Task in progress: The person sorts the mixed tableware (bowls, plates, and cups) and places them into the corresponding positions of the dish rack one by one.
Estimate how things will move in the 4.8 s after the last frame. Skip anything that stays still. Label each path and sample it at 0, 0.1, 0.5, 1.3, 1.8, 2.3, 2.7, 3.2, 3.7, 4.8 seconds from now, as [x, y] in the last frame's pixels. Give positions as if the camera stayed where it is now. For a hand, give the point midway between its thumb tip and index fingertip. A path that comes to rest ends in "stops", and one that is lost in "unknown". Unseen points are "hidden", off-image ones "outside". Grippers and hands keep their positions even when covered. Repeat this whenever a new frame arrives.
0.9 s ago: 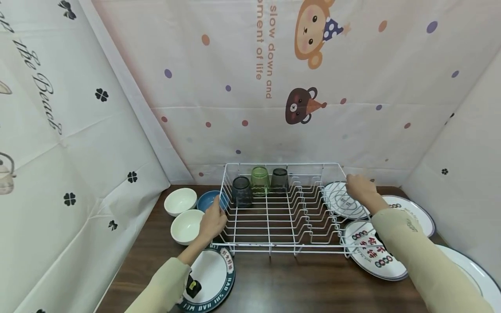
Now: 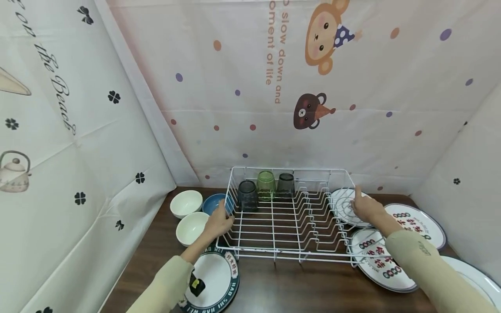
white ceramic bowl: [186, 204] [186, 204] [186, 204] [189, 204] [189, 204] [189, 202] [188, 194] [204, 189] [232, 183] [273, 199]
right hand: [360, 197] [359, 197] [360, 196] [361, 196] [360, 196] [360, 196] [361, 197] [360, 197] [360, 197] [341, 181]

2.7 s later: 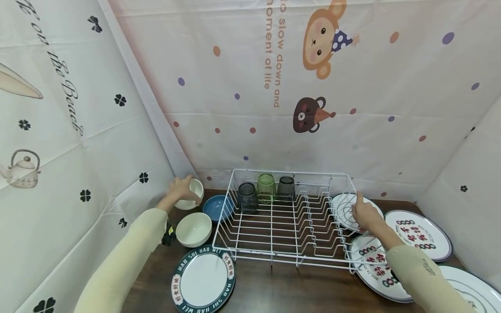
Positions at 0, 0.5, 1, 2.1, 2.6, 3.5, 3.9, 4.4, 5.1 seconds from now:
white ceramic bowl: [189, 194] [203, 189] [229, 184] [268, 201] [274, 211] [285, 212] [288, 208] [292, 200] [290, 202]
left hand: [197, 192] [212, 186] [236, 184] [275, 203] [281, 213] [295, 213] [283, 201] [226, 203] [225, 209]
right hand: [361, 202] [360, 202] [361, 201] [340, 184] [288, 195] [291, 202] [293, 197] [298, 189] [289, 194]

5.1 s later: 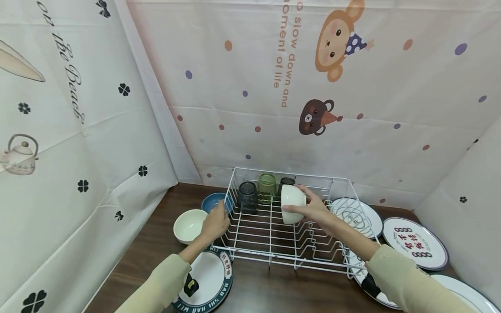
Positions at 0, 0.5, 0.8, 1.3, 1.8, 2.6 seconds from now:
white ceramic bowl: [294, 204] [281, 209] [278, 212] stops
right hand: [292, 196] [277, 208] [274, 213] stops

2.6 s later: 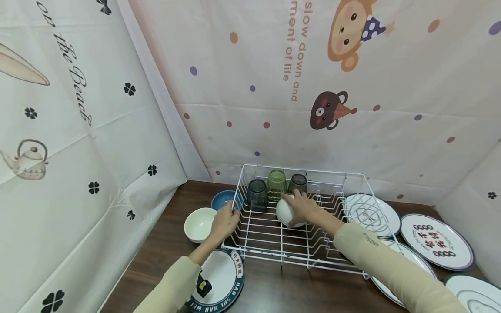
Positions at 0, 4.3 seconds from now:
white ceramic bowl: [291, 211] [300, 216]
white ceramic bowl: [200, 225] [222, 199]
left hand: [238, 211] [227, 194]
right hand: [287, 212] [371, 201]

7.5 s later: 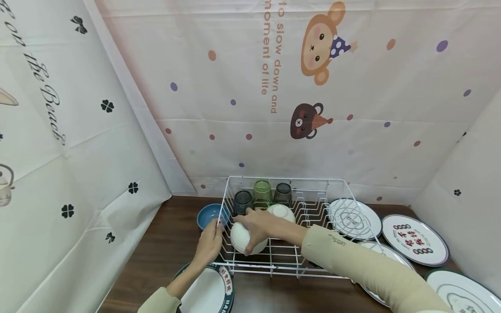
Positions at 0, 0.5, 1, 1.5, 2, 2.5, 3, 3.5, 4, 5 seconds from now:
left hand: [222, 227] [222, 226] [222, 226] [222, 227] [223, 227] [222, 227] [222, 225] [222, 225] [222, 224] [220, 215]
right hand: [240, 240] [237, 244] [236, 241] [237, 243] [237, 243] [253, 217] [338, 197] [357, 207] [358, 210] [358, 212]

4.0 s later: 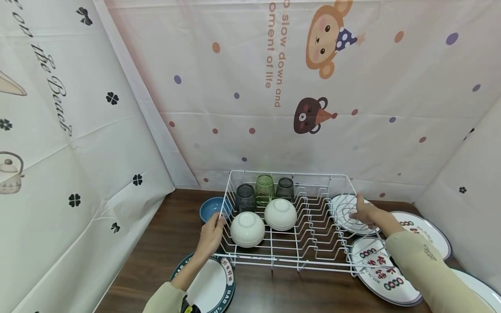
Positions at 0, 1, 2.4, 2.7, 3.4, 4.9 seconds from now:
blue ceramic bowl: [214, 209] [218, 211] [220, 200] [231, 205] [262, 211] [278, 219]
left hand: [224, 218] [223, 209] [227, 190] [240, 196] [271, 209] [279, 215]

